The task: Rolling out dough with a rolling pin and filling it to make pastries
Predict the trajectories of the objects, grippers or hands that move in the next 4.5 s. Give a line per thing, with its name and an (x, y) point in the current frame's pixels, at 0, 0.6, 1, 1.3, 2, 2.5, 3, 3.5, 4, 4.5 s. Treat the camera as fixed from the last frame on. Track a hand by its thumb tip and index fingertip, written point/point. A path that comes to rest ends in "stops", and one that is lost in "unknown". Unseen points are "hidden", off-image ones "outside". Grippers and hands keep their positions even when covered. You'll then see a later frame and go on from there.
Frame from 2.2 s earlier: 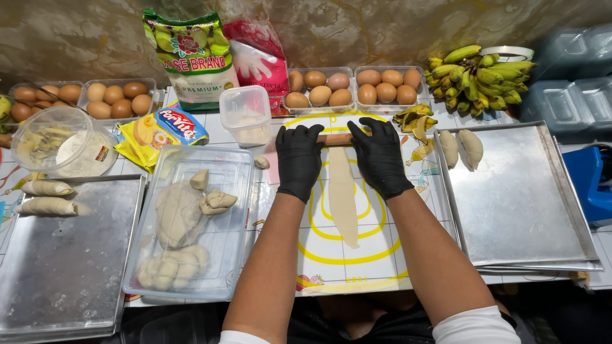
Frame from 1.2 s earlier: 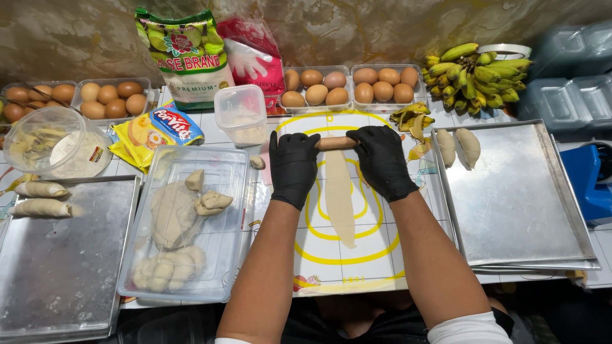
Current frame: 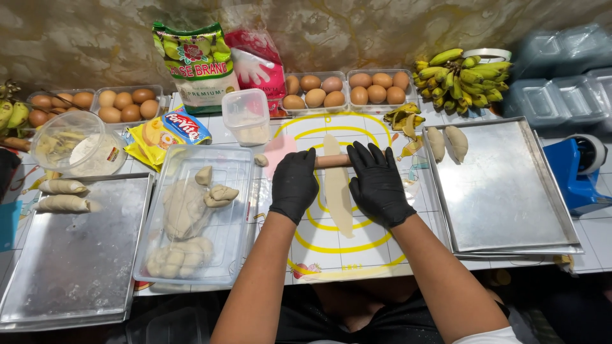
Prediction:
wooden rolling pin: (339, 161) (348, 177) (343, 177) (346, 184) (349, 239) (362, 217) (390, 161) stops
pink plastic dough scraper: (276, 154) (276, 154) (276, 154) (276, 154) (276, 154) (276, 154) (276, 154) (276, 154) (279, 150) (308, 162)
left hand: (307, 171)/(314, 151) (316, 178)/(316, 176) (326, 155)/(316, 132) (344, 171)/(320, 141) (352, 276)/(335, 222) (348, 289)/(345, 260) (376, 200)/(346, 166) (362, 177)/(339, 151) (301, 167)/(293, 147) (310, 170)/(302, 147)
right hand: (354, 181)/(348, 148) (360, 197)/(353, 169) (355, 148)/(362, 117) (359, 164)/(363, 139) (376, 249)/(378, 217) (391, 223)/(384, 208) (397, 183)/(406, 167) (397, 188)/(404, 167) stops

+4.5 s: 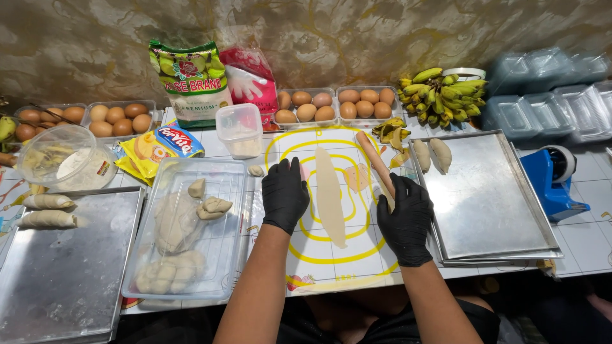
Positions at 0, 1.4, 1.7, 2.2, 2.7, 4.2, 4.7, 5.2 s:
pink plastic dough scraper: (301, 173) (304, 255) (337, 271) (377, 207) (381, 153) (334, 145) (333, 144) (335, 152)
left hand: (303, 182)/(295, 159) (302, 169)/(294, 168) (310, 176)/(314, 162) (335, 177)/(324, 155) (334, 171)/(322, 148) (323, 165)/(324, 148) stops
right hand: (383, 198)/(393, 175) (308, 300)/(307, 259) (354, 279)/(343, 266) (386, 217)/(388, 193) (386, 162)/(390, 152) (338, 158)/(346, 129) (337, 162)/(345, 132) (336, 170)/(347, 139)

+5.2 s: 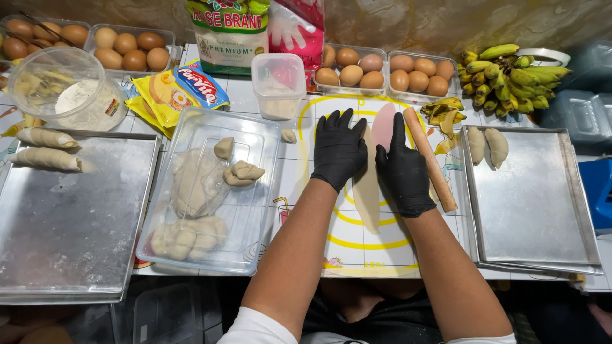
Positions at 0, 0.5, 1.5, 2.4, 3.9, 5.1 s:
pink plastic dough scraper: (383, 128) (385, 139) (386, 166) (388, 216) (458, 175) (458, 175)
left hand: (362, 140)/(365, 121) (362, 139)/(365, 120) (361, 141)/(364, 121) (359, 142)/(362, 121) (361, 139)/(361, 118) (364, 114)/(389, 129)
right hand: (379, 149)/(399, 115) (378, 158)/(401, 126) (384, 189)/(405, 158) (388, 239)/(407, 211) (382, 165)/(382, 156) (378, 133)/(382, 122)

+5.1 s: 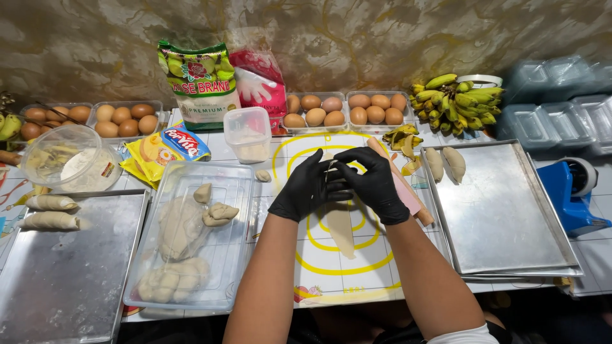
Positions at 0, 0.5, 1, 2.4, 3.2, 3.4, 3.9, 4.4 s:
pink plastic dough scraper: (405, 194) (405, 194) (405, 194) (405, 194) (405, 194) (405, 194) (384, 204) (387, 197)
thin dough trimming: (331, 169) (318, 168) (325, 166) (332, 162) hidden hidden hidden hidden
left hand: (321, 151)/(346, 161) (303, 148)/(315, 145) (295, 145)/(329, 147) (319, 151)/(335, 156) (321, 159)/(321, 153) (294, 160)/(293, 155) (286, 171)/(287, 155) (349, 201)/(346, 178)
right hand: (334, 166)/(335, 156) (349, 155)/(349, 151) (334, 172)/(328, 154) (334, 175)/(334, 154) (340, 166)/(344, 149) (344, 163)/(349, 146) (369, 163)/(372, 147) (390, 179)/(397, 167)

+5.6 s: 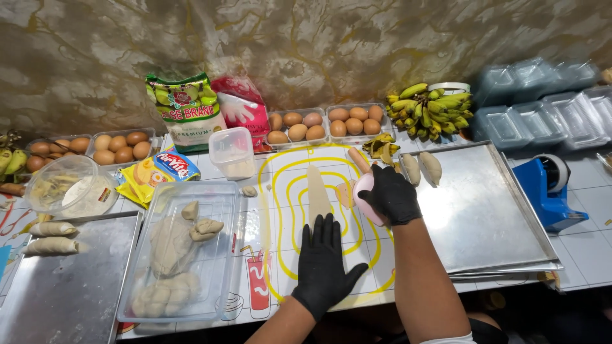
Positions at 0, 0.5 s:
left hand: (366, 263)/(336, 221) (374, 290)/(348, 241)
right hand: (359, 195)/(371, 173) (370, 187)/(374, 181)

